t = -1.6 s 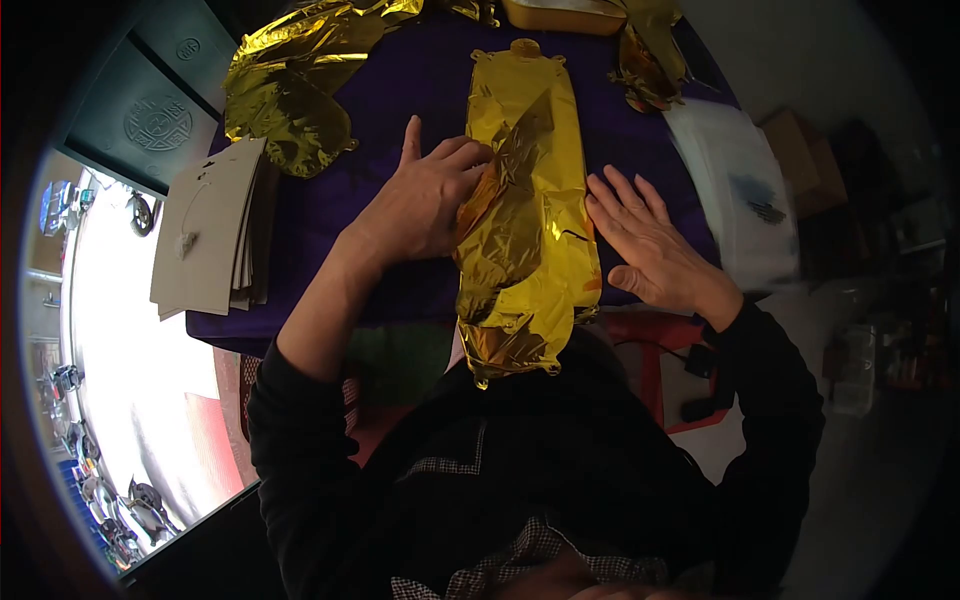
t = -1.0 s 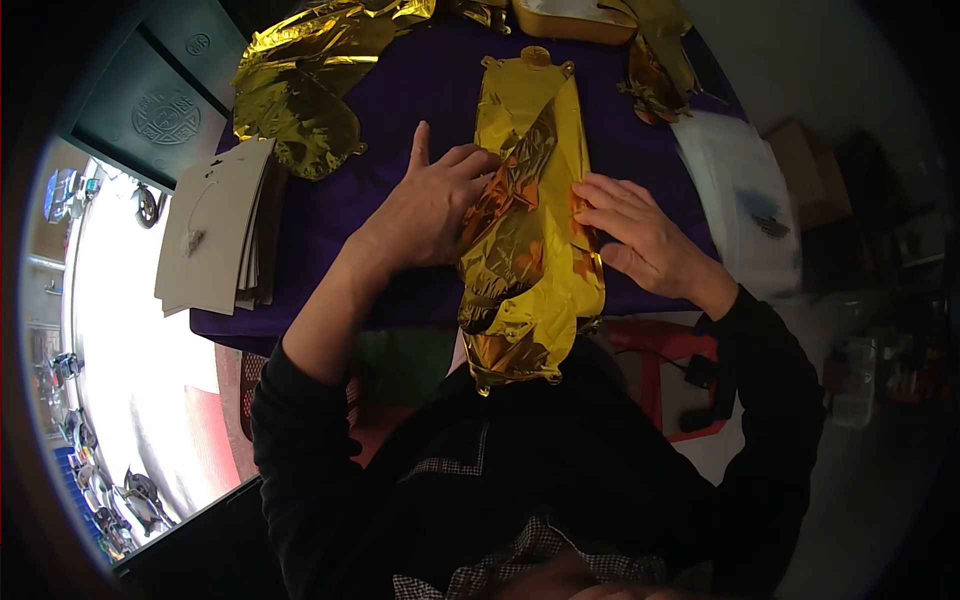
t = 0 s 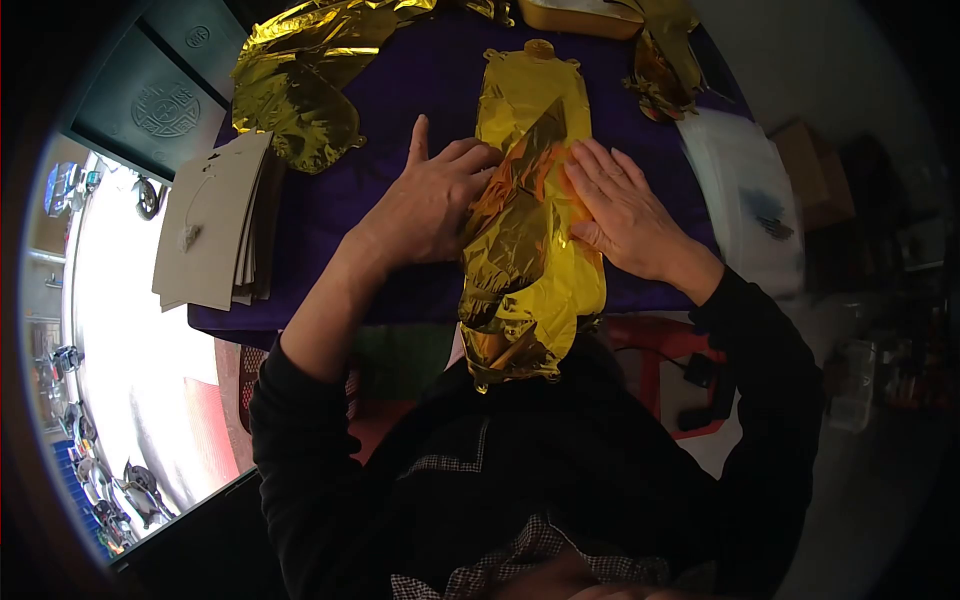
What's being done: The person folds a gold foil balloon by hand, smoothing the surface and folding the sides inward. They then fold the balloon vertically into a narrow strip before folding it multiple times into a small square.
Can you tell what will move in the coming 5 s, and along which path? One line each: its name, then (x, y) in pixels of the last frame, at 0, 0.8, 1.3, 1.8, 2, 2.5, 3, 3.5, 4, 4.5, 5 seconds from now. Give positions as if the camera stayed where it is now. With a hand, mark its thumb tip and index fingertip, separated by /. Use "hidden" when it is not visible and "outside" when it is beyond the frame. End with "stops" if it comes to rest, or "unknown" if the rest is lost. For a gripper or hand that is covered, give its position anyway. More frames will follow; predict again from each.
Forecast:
gold foil balloon: (533, 219) (533, 217) (532, 217) (531, 222) (531, 224) (536, 225) (535, 225) (555, 238) (562, 294) (554, 297) (554, 267)
left hand: (480, 220)/(498, 171) (493, 221)/(500, 146) (479, 226)/(496, 185) (447, 228)/(472, 219) (446, 226)/(477, 215) (469, 232)/(492, 213) (472, 234)/(490, 214) (476, 272)/(507, 242) (501, 312)/(503, 310) (495, 321)/(503, 318) (475, 284)/(476, 250)
right hand: (570, 227)/(573, 161) (568, 229)/(543, 194) (566, 231)/(540, 194) (568, 232)/(540, 196) (569, 230)/(542, 196) (594, 231)/(592, 157) (558, 309)/(535, 280) (582, 329)/(573, 289) (607, 390)/(624, 336) (613, 318)/(611, 312) (618, 293)/(615, 284)

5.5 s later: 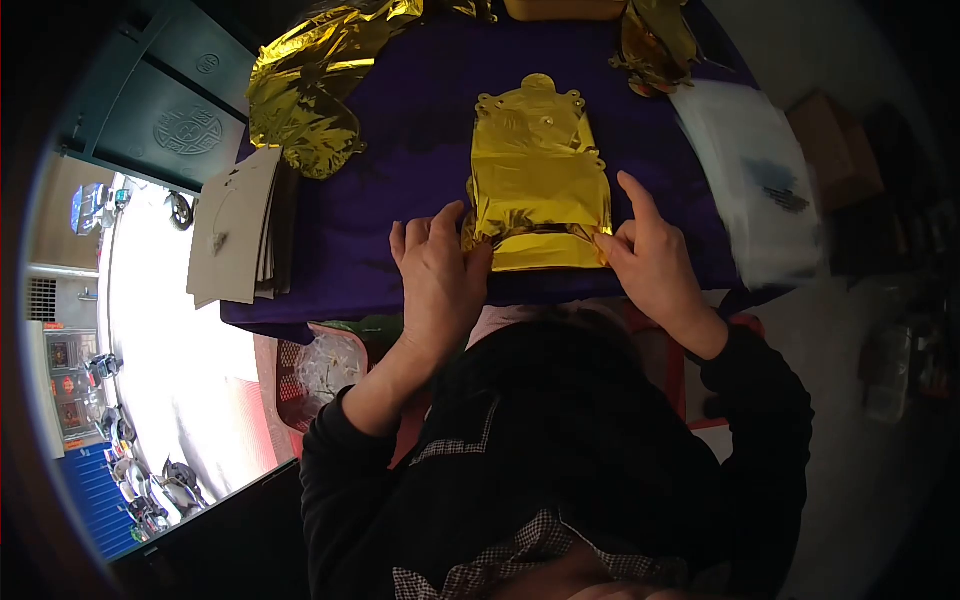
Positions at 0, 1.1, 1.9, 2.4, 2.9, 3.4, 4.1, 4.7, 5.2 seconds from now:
gold foil balloon: (540, 183) (541, 173) (531, 173) (530, 171) (531, 172) (533, 170) (521, 162) stops
left hand: (478, 248)/(457, 207) (480, 243)/(476, 209) (482, 238)/(475, 221) (485, 238)/(477, 222) (559, 293)/(550, 238) (569, 291)/(542, 244) (562, 266)/(541, 241) (536, 245)/(525, 238) (540, 244)/(526, 241)
right hand: (602, 236)/(621, 173) (592, 246)/(609, 204) (594, 247)/(604, 218) (597, 249)/(590, 226) (595, 245)/(594, 229) (619, 251)/(617, 243) (601, 247)/(595, 234) (632, 252)/(632, 247) (614, 239)/(622, 246)

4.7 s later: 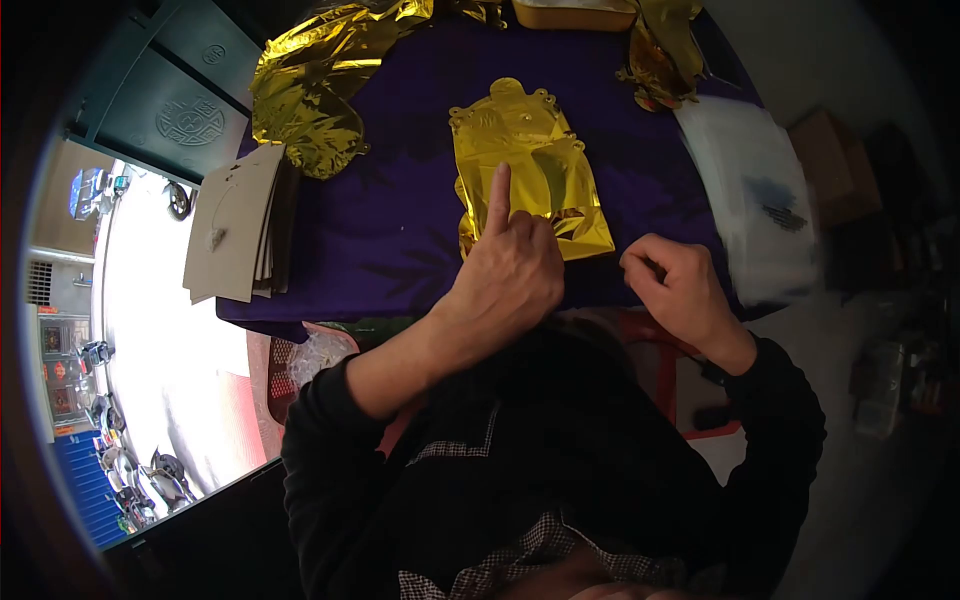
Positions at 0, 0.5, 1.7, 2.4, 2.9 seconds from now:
gold foil balloon: (528, 177) (528, 176) (588, 312) (568, 319) (569, 314)
left hand: (537, 256)/(525, 248) (540, 256)/(526, 251) (487, 366)/(474, 336) (515, 332)/(539, 326) (520, 328)/(537, 321)
right hand: (631, 267)/(631, 262) (613, 253)/(621, 260) (632, 328)/(610, 322) (643, 330)/(612, 336) (629, 329)/(610, 323)

